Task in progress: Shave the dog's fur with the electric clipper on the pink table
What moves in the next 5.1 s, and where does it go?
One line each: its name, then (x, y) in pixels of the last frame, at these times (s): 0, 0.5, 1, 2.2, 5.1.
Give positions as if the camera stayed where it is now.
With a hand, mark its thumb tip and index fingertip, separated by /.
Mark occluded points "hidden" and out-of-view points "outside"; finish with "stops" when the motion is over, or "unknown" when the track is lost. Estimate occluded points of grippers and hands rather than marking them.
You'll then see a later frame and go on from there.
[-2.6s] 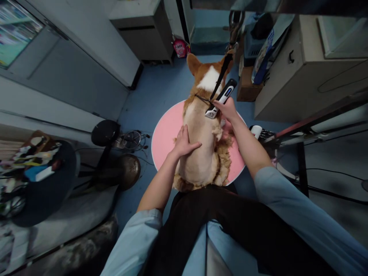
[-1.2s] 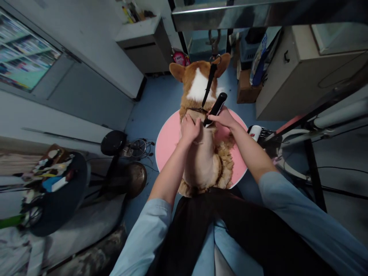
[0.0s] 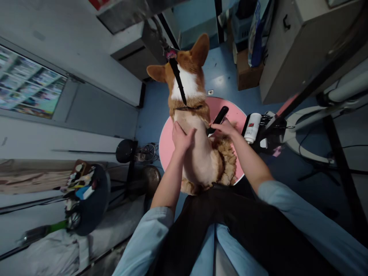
black and white electric clipper: (217, 120) (187, 101) hidden (216, 174) (213, 198)
left hand: (194, 129)/(178, 119) (200, 136)/(181, 126) (199, 136)/(182, 125) (190, 124)/(180, 119) (201, 151)/(206, 147)
right hand: (210, 124)/(212, 122) (180, 110)/(184, 100) unknown

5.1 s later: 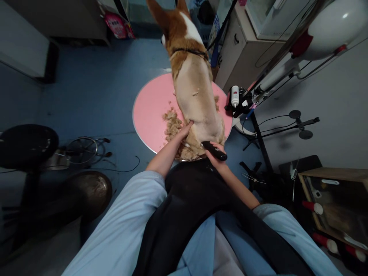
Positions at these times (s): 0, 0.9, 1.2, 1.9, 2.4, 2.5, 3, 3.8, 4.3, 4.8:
black and white electric clipper: (214, 150) (212, 152) (221, 144) (220, 139) (217, 145) (215, 148) (221, 140) (223, 115) (225, 133) (222, 139)
left hand: (193, 119)/(192, 120) (187, 122)/(187, 122) (194, 125)/(179, 115) (202, 114)/(188, 108) (200, 113)/(186, 108) (200, 112)/(186, 108) (203, 117)/(189, 109) (201, 111)/(186, 104) (199, 109)/(184, 104) (198, 110)/(186, 102)
right hand: (205, 151)/(210, 146) (207, 157)/(209, 151) (214, 148)/(215, 142) (215, 142)/(216, 136) (213, 150)/(214, 143) (212, 152)/(211, 146) (216, 141)/(216, 137) (218, 119)/(217, 118) (218, 133)/(219, 130) (216, 140)/(219, 136)

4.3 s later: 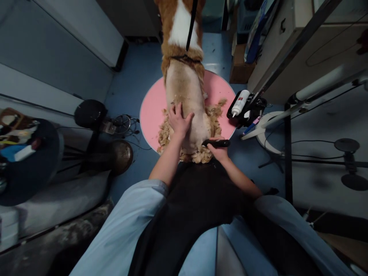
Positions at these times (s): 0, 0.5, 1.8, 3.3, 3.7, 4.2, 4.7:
black and white electric clipper: (216, 143) (210, 149) (204, 155) (176, 37) (174, 58) (172, 79) (172, 80)
left hand: (192, 111)/(180, 102) (192, 111)/(182, 101) (194, 112)/(185, 101) (204, 110)/(207, 100) (202, 111)/(209, 98) (210, 111)/(218, 100) (212, 105)/(220, 94)
right hand: (207, 142)/(210, 138) (204, 148)/(209, 145) (197, 154)/(204, 150) (167, 52)/(181, 45) (167, 67)/(177, 60) (168, 86)/(175, 78) (167, 87)/(174, 80)

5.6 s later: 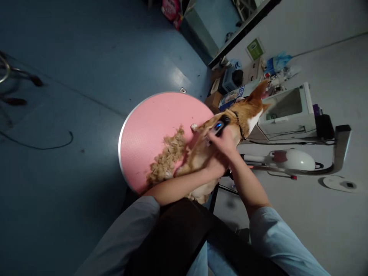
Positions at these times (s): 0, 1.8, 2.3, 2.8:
black and white electric clipper: (217, 129) (204, 122) (220, 110) (229, 112)
right hand: (210, 131)/(213, 129) (199, 124)/(204, 121) (208, 116)/(213, 113) (216, 117)/(220, 115)

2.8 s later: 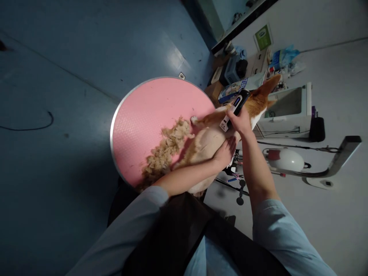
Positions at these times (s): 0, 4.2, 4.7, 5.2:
black and white electric clipper: (234, 109) (184, 168) (231, 182) (210, 193)
right hand: (220, 113)/(224, 111) (187, 174)/(188, 162) (221, 184)/(222, 176) (194, 192)/(201, 183)

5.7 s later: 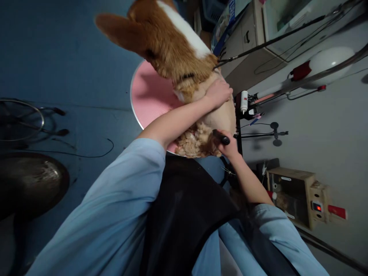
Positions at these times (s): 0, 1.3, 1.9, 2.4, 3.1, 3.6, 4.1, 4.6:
black and white electric clipper: (221, 137) (202, 139) (205, 128) (192, 128) (222, 116) (212, 121) (197, 131) (218, 141)
left hand: (228, 97)/(227, 94) (232, 110)/(234, 103) (234, 111)/(235, 104) (235, 111)/(235, 105) (231, 111)/(232, 105) (231, 107)/(231, 102) (230, 102)/(230, 99) (225, 121)/(231, 111)
right hand: (215, 143)/(216, 134) (202, 139)/(200, 132) (201, 129)/(201, 121) (196, 129)/(196, 123) (213, 123)/(213, 113) (206, 123)/(206, 115) (198, 134)/(198, 128) (210, 140)/(214, 136)

